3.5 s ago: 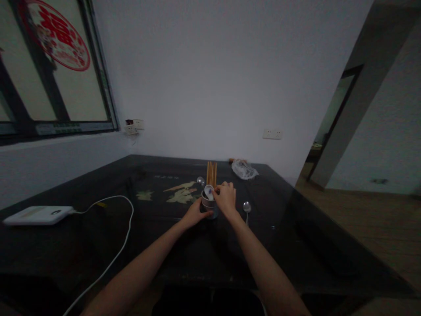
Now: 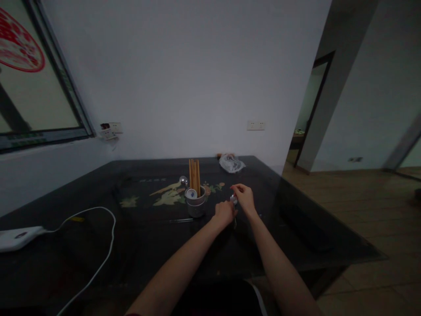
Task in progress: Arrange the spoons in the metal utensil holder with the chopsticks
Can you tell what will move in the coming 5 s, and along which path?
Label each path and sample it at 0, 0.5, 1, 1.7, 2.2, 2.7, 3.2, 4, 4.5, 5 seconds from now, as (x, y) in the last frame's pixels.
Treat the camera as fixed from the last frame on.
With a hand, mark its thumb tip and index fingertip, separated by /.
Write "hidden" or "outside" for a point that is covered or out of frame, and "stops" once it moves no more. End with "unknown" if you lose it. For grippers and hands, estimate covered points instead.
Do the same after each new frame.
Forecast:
stainless steel spoon: (234, 205) (233, 220) (231, 223) (193, 166) (199, 179) (200, 180) (201, 188) (202, 191) (203, 191) (202, 183)
left hand: (236, 211)/(232, 209) (229, 229)/(228, 229) (226, 232)/(222, 232) (197, 174)/(198, 174) (200, 184)/(201, 185) (200, 188)/(200, 190) (202, 188)/(201, 189) (204, 188)/(202, 183) (201, 191)/(202, 187) (199, 187)/(200, 183)
right hand: (233, 186)/(231, 189) (234, 185)/(232, 187) (234, 184)/(233, 188) (206, 199)/(210, 190) (194, 206)/(199, 187) stops

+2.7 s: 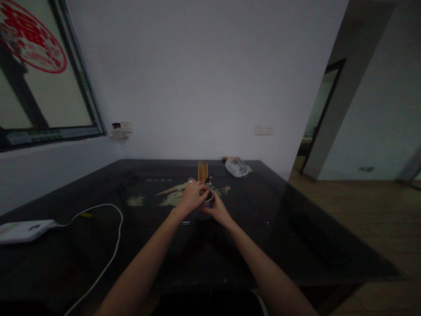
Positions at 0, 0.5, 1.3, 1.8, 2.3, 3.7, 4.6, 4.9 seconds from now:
stainless steel spoon: (209, 183) (210, 191) (210, 194) (211, 194) (211, 186) stops
left hand: (208, 191)/(208, 193) (210, 191)/(208, 192) (212, 192)/(210, 186) (208, 194)/(209, 190) (207, 190)/(208, 186) (202, 201)/(198, 192) (205, 210)/(203, 195) (206, 210)/(203, 196)
right hand: (200, 209)/(205, 190) (201, 209)/(206, 190) (201, 209)/(207, 192) (203, 208)/(207, 191) (202, 208)/(207, 190) (214, 183)/(214, 176) (212, 181)/(210, 177) (215, 182)/(210, 178)

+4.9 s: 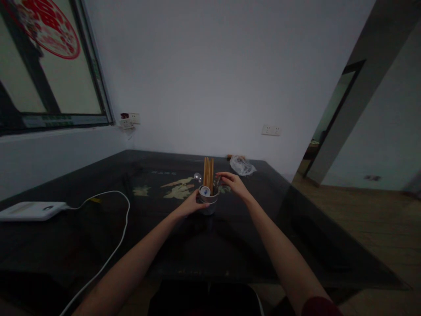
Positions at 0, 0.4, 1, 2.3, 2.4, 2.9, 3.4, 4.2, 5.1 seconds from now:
metal utensil holder: (209, 202) (209, 202) (209, 202) (209, 200) (210, 200) (211, 201) (218, 198) (255, 202) (257, 202)
white ceramic soup spoon: (205, 191) (205, 191) (205, 191) (205, 191) (206, 192) (207, 192) (215, 189) (252, 193) (255, 192)
stainless steel spoon: (216, 182) (216, 183) (209, 179) (210, 182) (211, 182) (213, 182) (219, 179) (256, 184) (259, 183)
left hand: (210, 205)/(208, 191) (210, 205)/(207, 191) (211, 205)/(208, 191) (208, 210)/(207, 194) (208, 210)/(208, 195) (208, 209)/(209, 196) (213, 208)/(213, 195) (245, 210)/(247, 196) (244, 212)/(249, 200)
right hand: (221, 178)/(217, 174) (220, 177)/(217, 177) (212, 176)/(211, 174) (206, 208)/(212, 192) (206, 208)/(213, 192) (208, 207)/(214, 193) (216, 206)/(219, 192) (251, 209)/(254, 198) (255, 209)/(258, 197)

